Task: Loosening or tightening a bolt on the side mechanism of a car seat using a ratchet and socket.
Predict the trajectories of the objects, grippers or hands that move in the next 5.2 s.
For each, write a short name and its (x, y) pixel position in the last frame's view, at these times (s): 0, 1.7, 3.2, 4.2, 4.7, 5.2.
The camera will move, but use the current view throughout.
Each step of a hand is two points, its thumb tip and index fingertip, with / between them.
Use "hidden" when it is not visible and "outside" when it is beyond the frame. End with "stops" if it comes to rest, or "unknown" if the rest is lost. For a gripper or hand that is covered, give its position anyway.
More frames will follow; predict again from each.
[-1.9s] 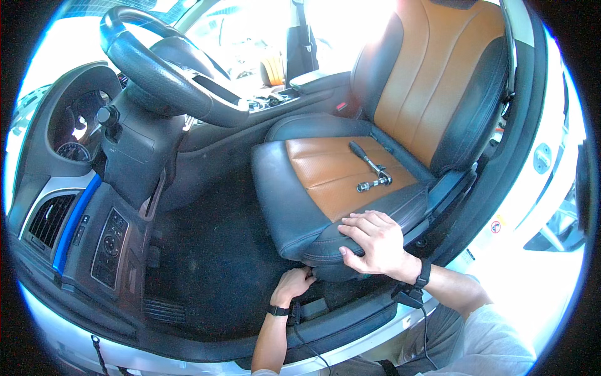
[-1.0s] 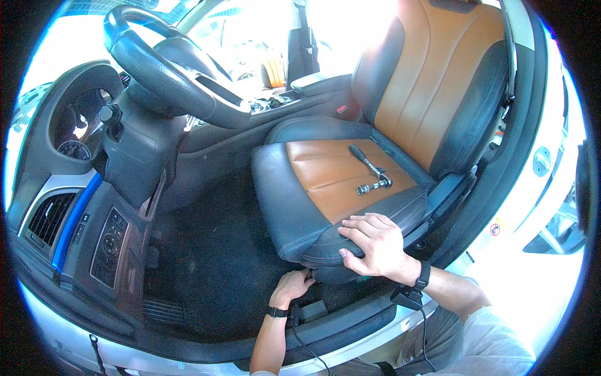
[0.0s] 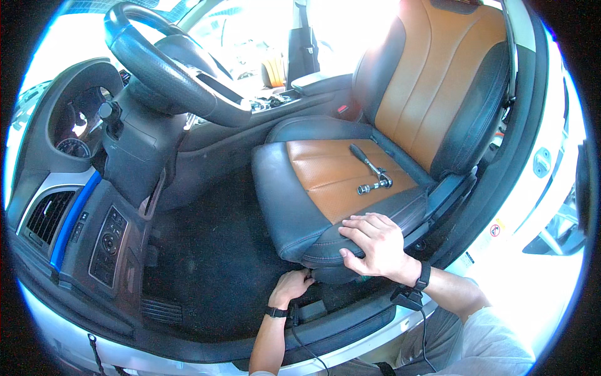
left hand: (313, 280)/(309, 276) (313, 278)/(309, 275) (324, 278)/(319, 279) (295, 214)/(288, 209) (304, 257)/(304, 257) (322, 277)/(318, 272)
right hand: (345, 250)/(347, 230) (345, 249)/(347, 230) (390, 237)/(384, 208) (429, 230)/(423, 180) (442, 209)/(434, 175) (473, 212)/(470, 174)

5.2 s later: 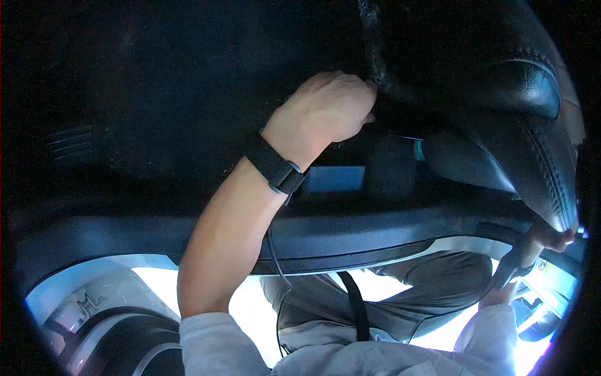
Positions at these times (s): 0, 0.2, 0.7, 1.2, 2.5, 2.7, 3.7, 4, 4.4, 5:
chrome ratchet wrench with black grip and socket: (558, 83) (558, 83) (558, 83) hidden hidden hidden (290, 200) (272, 159) (307, 157) (299, 173)
left hand: (363, 111)/(356, 97) (357, 108)/(352, 107) (348, 118)/(339, 118) (336, 73)/(318, 72) unknown

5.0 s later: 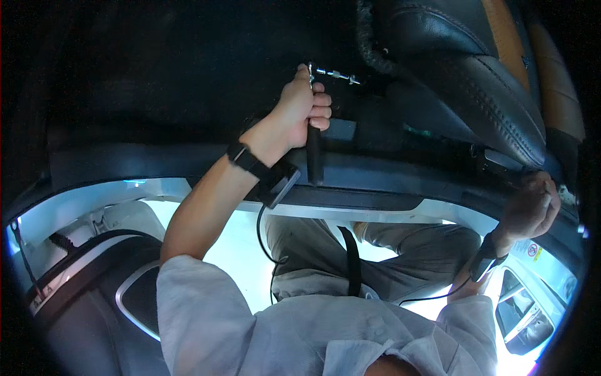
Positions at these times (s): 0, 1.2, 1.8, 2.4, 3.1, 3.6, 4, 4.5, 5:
chrome ratchet wrench with black grip and socket: (314, 120) (320, 117) (324, 126) (335, 119) (330, 120) (302, 102) (332, 122) (326, 123) (328, 114)
left hand: (304, 67)/(318, 88) (312, 59)/(325, 84) (307, 67)/(322, 93) (325, 55)/(338, 86) (336, 57)/(322, 61) (339, 51)/(315, 43) (339, 57)/(330, 70) (337, 59)/(327, 70) (342, 59)/(337, 63)
right hand: (544, 199)/(544, 181) (554, 134)/(538, 104) (543, 142)/(546, 98) (555, 132)/(540, 98) (549, 132)/(543, 100) (537, 135)/(542, 101) (530, 149)/(540, 101) (450, 207)/(457, 180) (320, 111)/(318, 134)

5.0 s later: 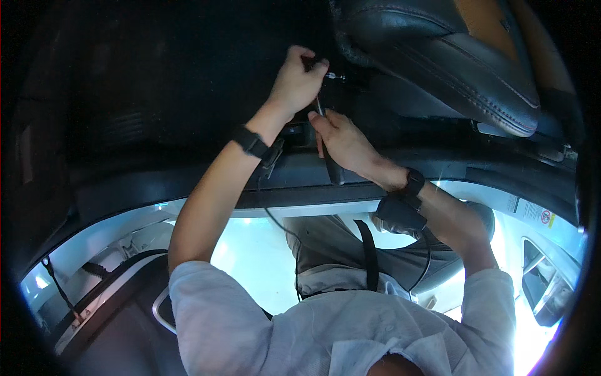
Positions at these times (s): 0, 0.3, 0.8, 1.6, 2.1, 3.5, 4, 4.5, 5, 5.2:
chrome ratchet wrench with black grip and socket: (321, 115) (342, 110) (322, 113) (352, 103) (345, 112) (330, 110) (341, 113) (309, 140) (329, 117) (320, 108)
left hand: (323, 60)/(321, 64) (320, 56)/(328, 64) (325, 57)/(326, 59) (326, 47)/(335, 67) (325, 86)/(338, 66) (322, 78)/(333, 62) (297, 52)/(309, 44) (293, 53)/(304, 50) (319, 83)/(329, 71) (314, 73)/(325, 56)
right hand: (312, 114)/(315, 135) (323, 103)/(338, 128) (309, 113)/(318, 130) (332, 99)/(337, 118) (344, 113)/(338, 129) (327, 109)/(319, 119) (334, 118)/(342, 131) (313, 162)/(320, 163) (330, 122)/(329, 141) (317, 112)/(313, 132)

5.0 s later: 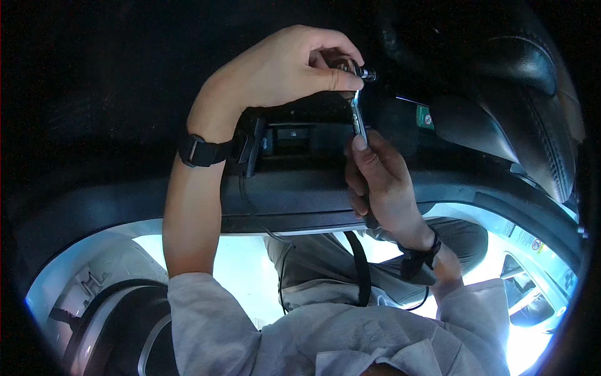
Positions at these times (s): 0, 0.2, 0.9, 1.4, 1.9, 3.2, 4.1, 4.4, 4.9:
chrome ratchet wrench with black grip and socket: (359, 128) (347, 113) (393, 121) (380, 124) (385, 128) (387, 139) (415, 109) (396, 149) (419, 125)
left hand: (351, 79)/(362, 66) (344, 64)/(361, 45) (365, 63)/(367, 55) (365, 68)/(370, 63) (362, 60)/(372, 56) (358, 59)/(363, 60) (360, 51)/(366, 55) (369, 55)/(375, 58) (380, 52)/(382, 40)
right hand: (363, 136)/(352, 158) (348, 119)/(333, 143) (411, 117)/(381, 136) (383, 137)/(380, 150) (392, 140)/(381, 141) (391, 190)/(411, 179) (447, 177)/(468, 174) (403, 192)/(424, 188) (425, 180)/(441, 146)

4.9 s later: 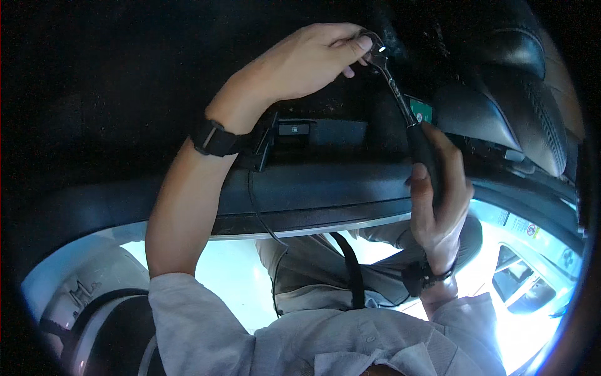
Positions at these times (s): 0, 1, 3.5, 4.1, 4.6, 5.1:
chrome ratchet wrench with black grip and socket: (407, 115) (574, 242) (571, 156) (576, 155) hidden hidden
small dark metal bolt: hidden hidden hidden (345, 53) (318, 54) (298, 47)
left hand: (367, 46)/(368, 37) (371, 76)/(371, 60) (367, 62)/(361, 54) (343, 60)/(335, 49) (312, 45)/(314, 40) (299, 55)/(302, 49)

